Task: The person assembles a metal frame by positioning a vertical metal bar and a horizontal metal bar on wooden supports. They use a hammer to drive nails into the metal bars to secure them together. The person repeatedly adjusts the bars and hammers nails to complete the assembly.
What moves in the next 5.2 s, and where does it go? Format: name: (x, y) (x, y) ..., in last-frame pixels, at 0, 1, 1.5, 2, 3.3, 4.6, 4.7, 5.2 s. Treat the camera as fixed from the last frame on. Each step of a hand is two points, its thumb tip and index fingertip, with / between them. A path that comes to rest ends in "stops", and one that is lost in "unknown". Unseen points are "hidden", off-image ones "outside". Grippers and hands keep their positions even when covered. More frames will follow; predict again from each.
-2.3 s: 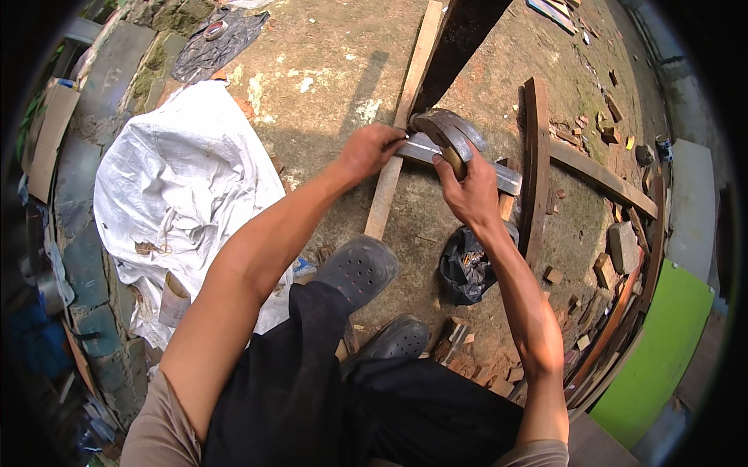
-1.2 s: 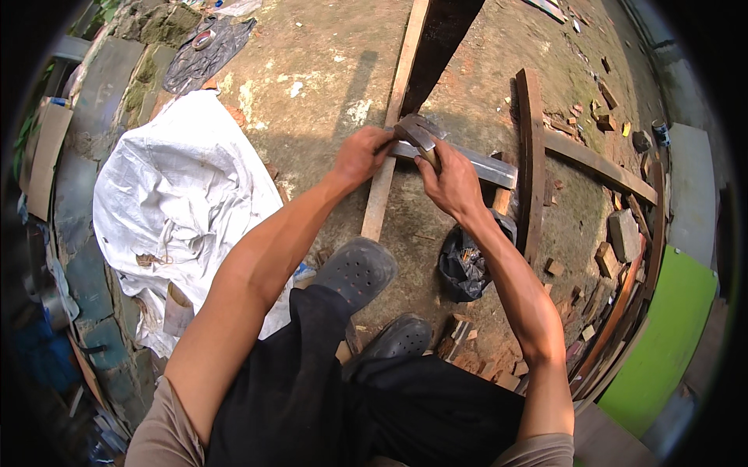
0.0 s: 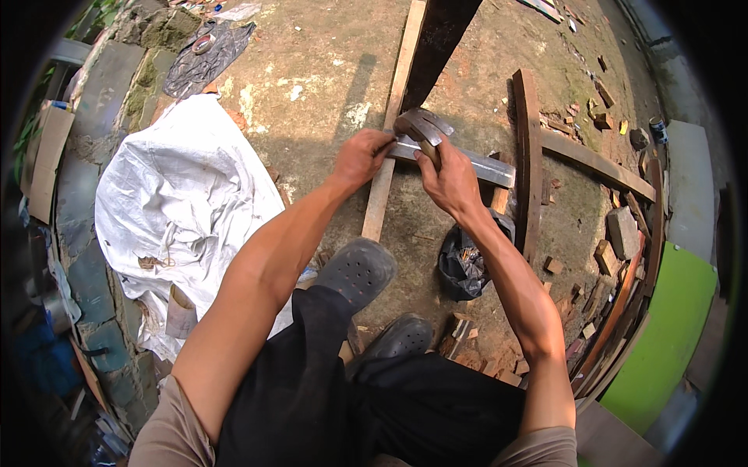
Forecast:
claw hammer with wooden handle: (429, 145) (444, 148) (441, 151) (420, 158) (428, 157) (437, 150) (454, 147) (454, 157)
right hand: (421, 157)/(429, 140) (426, 156)/(433, 137) (422, 161)/(430, 142) (420, 167)/(428, 150) (423, 163)/(430, 146) (426, 159)/(434, 156) (436, 150)/(441, 144) (440, 162)/(448, 162)

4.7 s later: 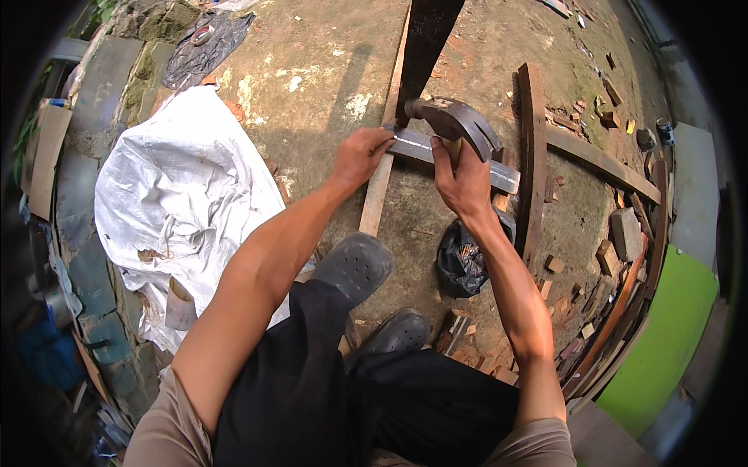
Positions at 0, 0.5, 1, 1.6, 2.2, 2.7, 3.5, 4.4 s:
claw hammer with wooden handle: (453, 141) (454, 151) (478, 166) (475, 161) (464, 149) (448, 153) (441, 150) (433, 152)
left hand: (389, 142)/(390, 134) (390, 146)/(390, 133) (405, 158)/(386, 115) (385, 134)/(377, 124) (409, 153)/(384, 111) (390, 135)/(373, 114) (388, 128)/(385, 135) (388, 127)/(384, 124)
right hand: (435, 144)/(440, 138) (439, 156)/(448, 156) (460, 166)/(472, 158) (451, 161)/(465, 161) (441, 151)/(453, 138) (430, 154)/(441, 136) (422, 149)/(430, 136) (417, 152)/(424, 140)

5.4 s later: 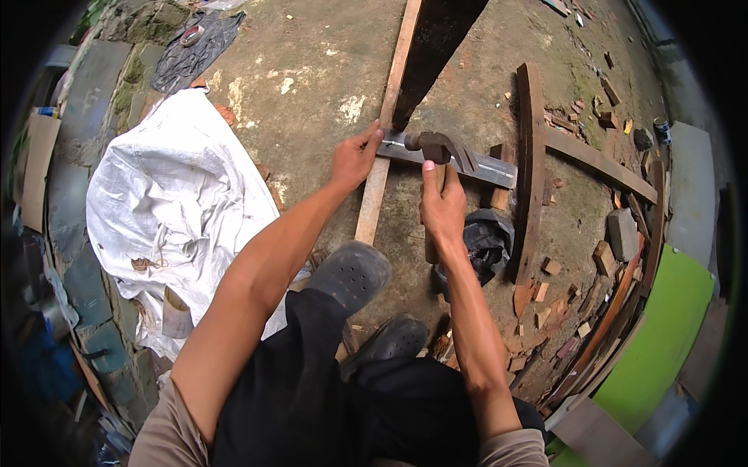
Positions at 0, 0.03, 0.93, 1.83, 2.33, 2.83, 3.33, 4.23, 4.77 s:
claw hammer with wooden handle: (438, 170) (443, 167) (452, 152) (449, 148) (465, 153) (469, 158) (478, 161) (465, 152) (489, 183)
left hand: (384, 132)/(379, 123) (382, 133)/(378, 124) (381, 126)/(375, 118) (381, 127)/(379, 127) (376, 126)/(380, 125) (391, 191)/(362, 149) (388, 195)/(365, 155) stops
right hand: (429, 162)/(435, 168) (434, 159)/(437, 163) (440, 142)/(450, 141) (434, 144)/(443, 140) (448, 149)/(454, 149) (442, 154)/(449, 143) (458, 155)/(451, 156) (438, 152)/(440, 145) (463, 171)/(457, 163)

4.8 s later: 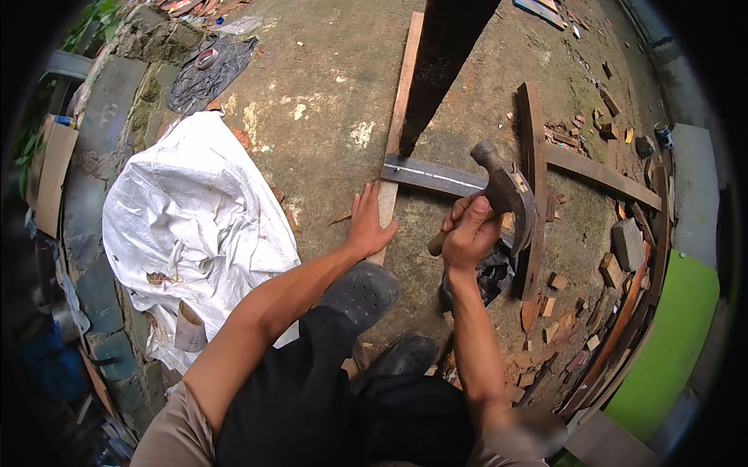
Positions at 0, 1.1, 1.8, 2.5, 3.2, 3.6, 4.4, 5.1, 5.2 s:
claw hammer with wooden handle: (489, 207) (425, 185) (460, 173) (424, 184) (465, 183) (459, 184) (470, 205) (495, 193) (494, 189)
right hand: (463, 196)/(459, 189) (426, 183)/(437, 186) (433, 177)/(433, 177) (415, 190)/(426, 190) (444, 181)/(445, 179) (442, 189)/(443, 186) (452, 196)/(456, 207) (485, 176)/(481, 193) (486, 174)/(482, 192)

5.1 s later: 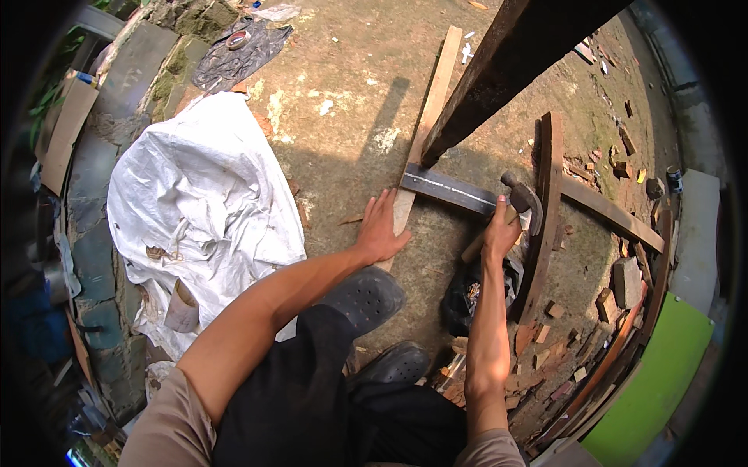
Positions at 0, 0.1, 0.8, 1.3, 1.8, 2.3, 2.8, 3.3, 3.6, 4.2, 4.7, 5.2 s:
claw hammer with wooden handle: (507, 215) (507, 211) (477, 218) (451, 210) (472, 234) (474, 229) (497, 248) (522, 233) (521, 235) (523, 234) (522, 233) (537, 228)
left hand: (406, 231)/(389, 190) (406, 230)/(389, 188) (407, 230)/(390, 189) (406, 229)/(391, 187) (404, 229)/(389, 188) (400, 230)/(384, 190) (405, 191)/(389, 169) (398, 181)/(391, 167) (399, 181)/(390, 166) (413, 189)/(393, 155) (414, 198)/(400, 156) (415, 197)/(400, 156)
right hand: (501, 197)/(494, 213) (502, 195)/(494, 212) (444, 199)/(448, 195) (434, 200)/(440, 197) (462, 219)/(470, 228) (472, 208)/(469, 217) (499, 229)/(497, 233) (516, 219)/(517, 223) (516, 222)/(517, 227) (515, 221)/(517, 226) (513, 222)/(518, 225) (523, 222)/(532, 225)

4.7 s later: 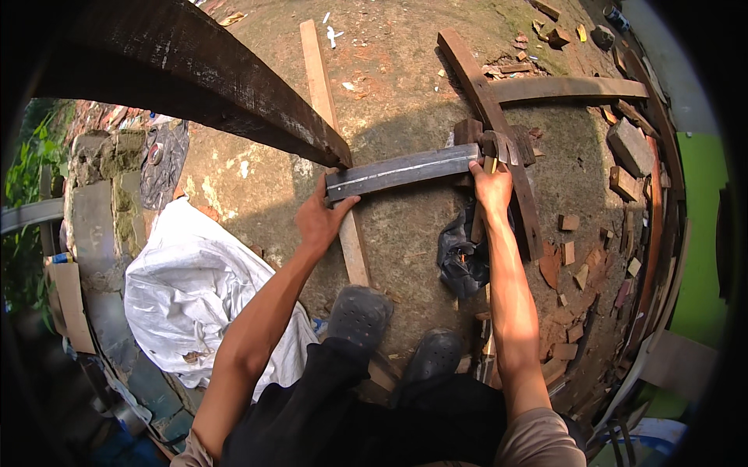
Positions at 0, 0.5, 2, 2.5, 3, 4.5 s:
claw hammer with wooden handle: (489, 167) (503, 152) (449, 313) stops
left hand: (359, 200)/(326, 170) (360, 199)/(325, 170) (356, 212)/(339, 184) (357, 212)/(340, 184) (357, 213)/(339, 184) (390, 221)/(392, 210)
right hand: (472, 162)/(480, 162) (483, 156)/(497, 152) (475, 256)/(472, 248) (470, 243)/(461, 236) (472, 243)/(469, 237) (394, 209)/(394, 206)

